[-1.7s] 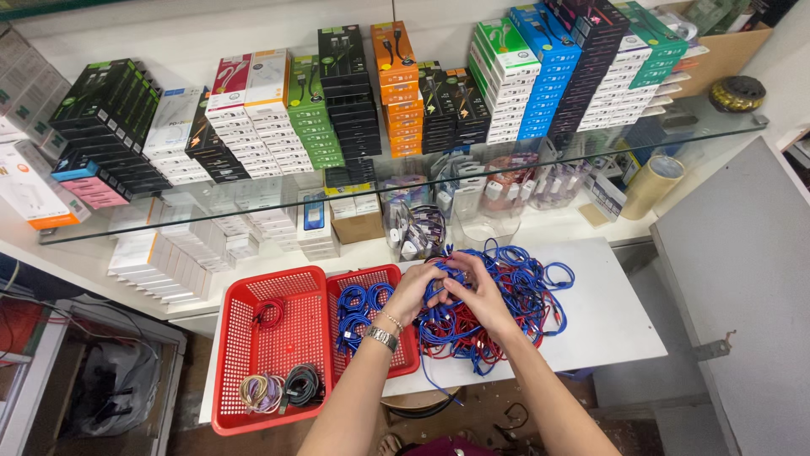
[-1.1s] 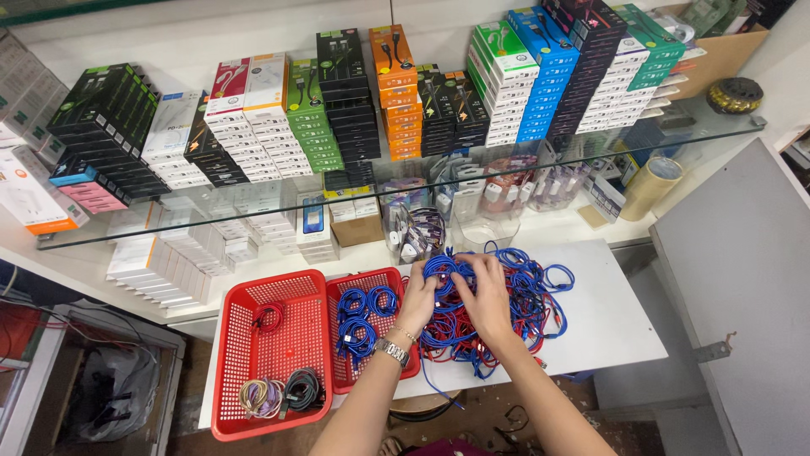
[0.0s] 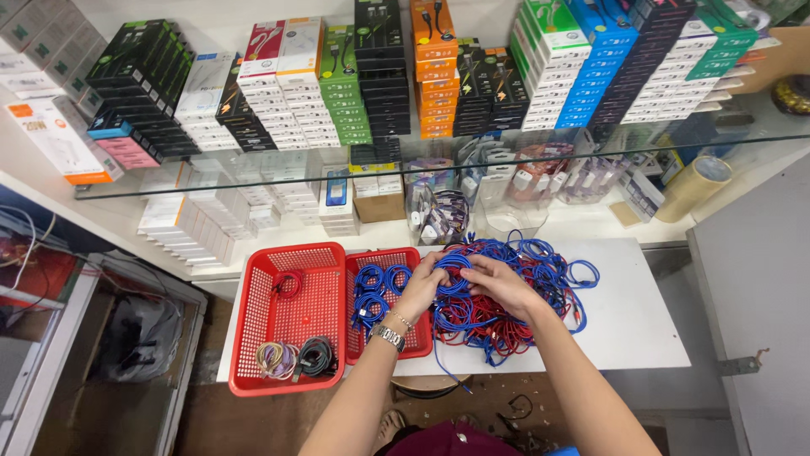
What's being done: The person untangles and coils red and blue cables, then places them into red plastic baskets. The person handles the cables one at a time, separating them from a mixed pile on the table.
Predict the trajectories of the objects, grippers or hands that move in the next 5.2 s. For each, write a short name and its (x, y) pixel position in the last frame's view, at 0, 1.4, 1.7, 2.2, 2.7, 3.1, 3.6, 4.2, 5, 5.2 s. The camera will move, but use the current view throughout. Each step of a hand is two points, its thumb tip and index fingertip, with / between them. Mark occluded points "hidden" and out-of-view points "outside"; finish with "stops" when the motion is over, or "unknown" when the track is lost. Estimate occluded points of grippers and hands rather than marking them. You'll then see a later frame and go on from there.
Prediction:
blue cable: (453, 274) (396, 298) (398, 297) (398, 297) (398, 297) (398, 297) (398, 297) (398, 297) (398, 297) hidden
black cable: hidden hidden (489, 255) (512, 266) (502, 251) (548, 238) (551, 266) (480, 242) (479, 252) (457, 244)
left hand: (443, 273)/(451, 262) (405, 286)/(410, 285) (460, 275)/(466, 274) (497, 272)/(501, 273) (487, 235)/(500, 251) (435, 231)/(447, 241) (440, 255)/(449, 261) (458, 229)/(471, 230) (469, 243)/(482, 246) (434, 234)/(444, 242)
right hand: (464, 273)/(460, 262) (409, 278)/(410, 266) (496, 268)/(501, 263) (524, 274)/(530, 274) (512, 293)/(510, 281) (613, 233)/(610, 222) (636, 234)/(636, 220) (520, 287)/(507, 274) (485, 278)/(476, 287) (527, 280)/(518, 291)

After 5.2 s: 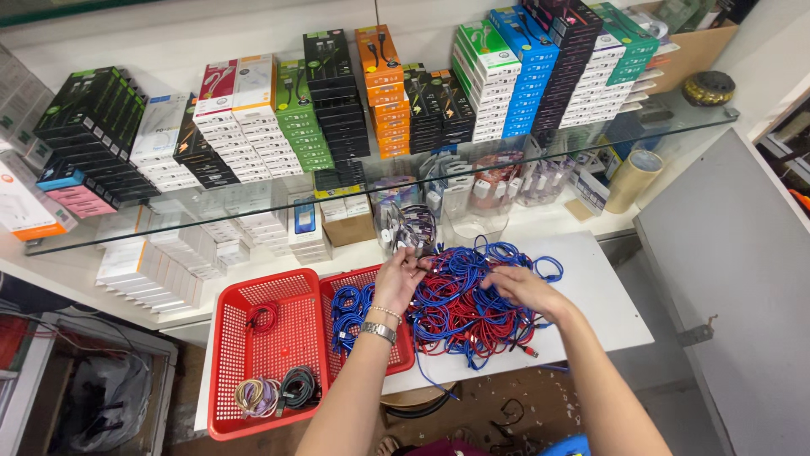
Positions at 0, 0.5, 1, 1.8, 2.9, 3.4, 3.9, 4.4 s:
black cable: (424, 253) (407, 257) (427, 258) (433, 240) (472, 250) (485, 263) (411, 255) (444, 269)
left hand: (401, 247)/(412, 253) (405, 247)/(415, 248) (396, 253)/(405, 261) (394, 236)/(399, 248) (441, 288)/(432, 294) (433, 281)/(430, 298) (401, 226)/(412, 227) (437, 260)/(451, 275)
right hand: (493, 278)/(485, 290) (462, 276)/(459, 263) (484, 252)/(482, 261) (492, 247)/(485, 254) (502, 225)/(497, 217) (538, 234)/(537, 233) (437, 330)/(449, 350) (479, 267)/(471, 275)

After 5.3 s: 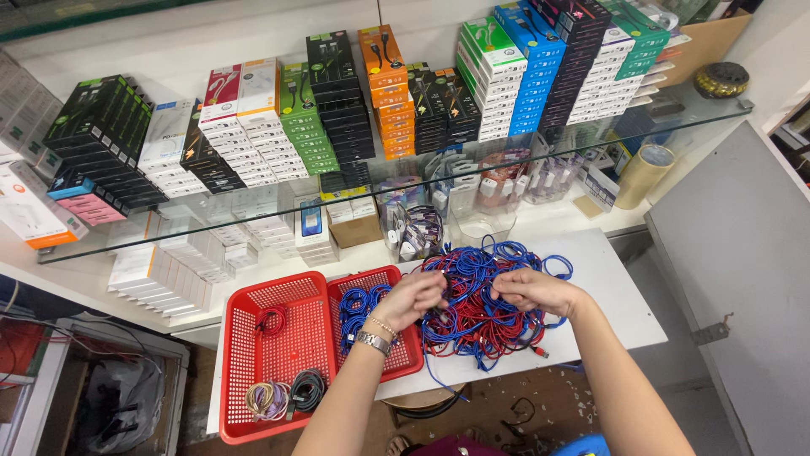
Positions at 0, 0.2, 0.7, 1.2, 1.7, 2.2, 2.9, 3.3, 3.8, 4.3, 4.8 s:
black cable: (445, 289) (419, 244) (409, 253) (440, 278) (433, 266) (449, 284) (454, 267) (466, 272) (467, 271) (442, 278) (348, 316)
left hand: (439, 273)/(442, 289) (393, 232)/(401, 234) (425, 253)/(420, 259) (431, 262)/(436, 278) (441, 261)/(439, 267) (443, 257)/(449, 271) (447, 270)/(450, 269) (448, 272)/(456, 272) (459, 272)/(461, 270) (432, 280)/(435, 279) (345, 328)/(342, 323)
right hand: (496, 286)/(496, 299) (483, 284)/(483, 297) (448, 316)/(443, 318) (489, 292)/(481, 290) (448, 294)/(444, 299) (462, 272)/(453, 269) (485, 273)/(483, 265) (487, 267)/(478, 263) (468, 282)/(466, 279) (457, 276)/(453, 265) (362, 310)/(358, 300)

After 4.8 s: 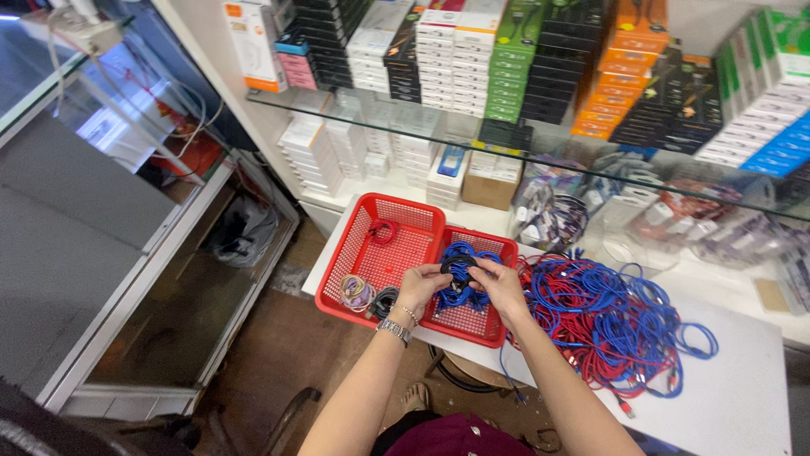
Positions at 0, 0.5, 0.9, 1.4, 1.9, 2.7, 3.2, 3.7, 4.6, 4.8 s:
black cable: (458, 270) (383, 282) (385, 299) (394, 304) stops
red cable: hidden hidden hidden hidden hidden (620, 318) (679, 276) (650, 270) (634, 284) (639, 295)
left hand: (448, 278)/(447, 272) (376, 286)/(371, 280) (370, 300)/(370, 294) (395, 269)/(391, 271) (499, 274)/(495, 276) (606, 334)/(613, 320) (625, 275)/(633, 285) (619, 263)/(630, 270) (591, 267)/(602, 260) (587, 288)/(584, 279)
right hand: (472, 271)/(471, 261) (396, 277)/(395, 269) (400, 292)/(396, 289) (401, 277)/(407, 261) (507, 284)/(510, 274) (646, 321)/(653, 321) (711, 322)/(737, 313) (643, 318)/(643, 313) (685, 311)/(683, 316) (694, 317)/(693, 318)

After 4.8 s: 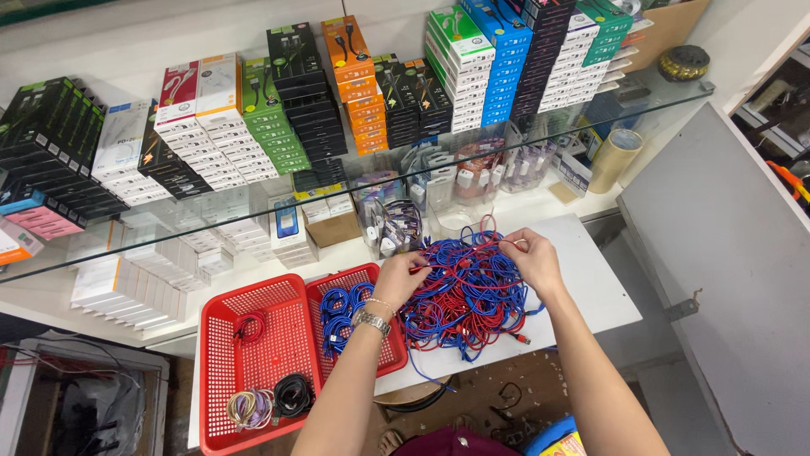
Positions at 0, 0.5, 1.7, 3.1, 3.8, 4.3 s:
red cable: (466, 252) (462, 263) (453, 256) (428, 264) (431, 264) (454, 266)
left hand: (431, 269)/(427, 264) (419, 248)/(422, 255) (319, 258)/(335, 259) (403, 261)/(419, 267) (407, 236)/(418, 238) (447, 267)/(454, 289)
right hand: (503, 246)/(504, 246) (503, 255)/(515, 265) (586, 249)/(579, 242) (439, 273)/(438, 272) (474, 291)/(480, 298) (481, 240)/(477, 248)

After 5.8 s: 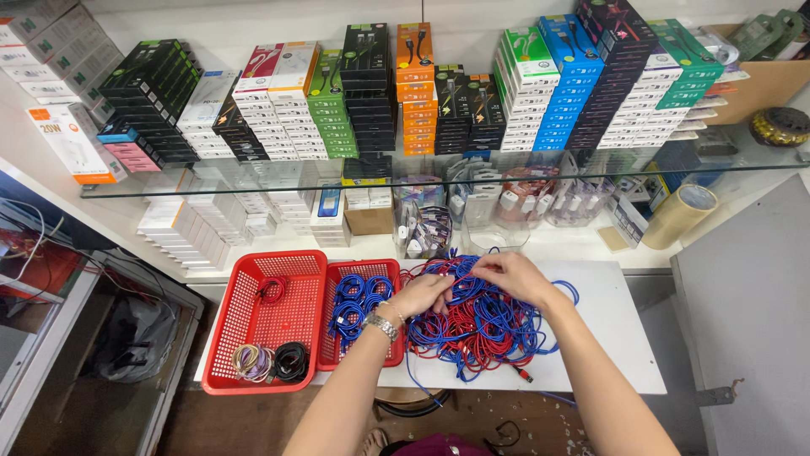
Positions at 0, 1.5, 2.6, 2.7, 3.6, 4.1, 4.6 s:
red cable: (451, 289) (423, 264) (447, 288) (453, 287) (463, 275) (455, 278) (383, 284)
left hand: (453, 279)/(448, 300) (436, 255)/(434, 274) (450, 265)/(458, 285) (457, 262)/(462, 274) (462, 274)/(460, 260) (449, 273)/(456, 265) (371, 279)/(369, 271)
right hand: (478, 272)/(476, 272) (457, 297)/(449, 301) (458, 284)/(452, 275) (465, 277)/(461, 269) (468, 282)/(471, 273) (483, 273)/(471, 269) (398, 278)/(396, 271)

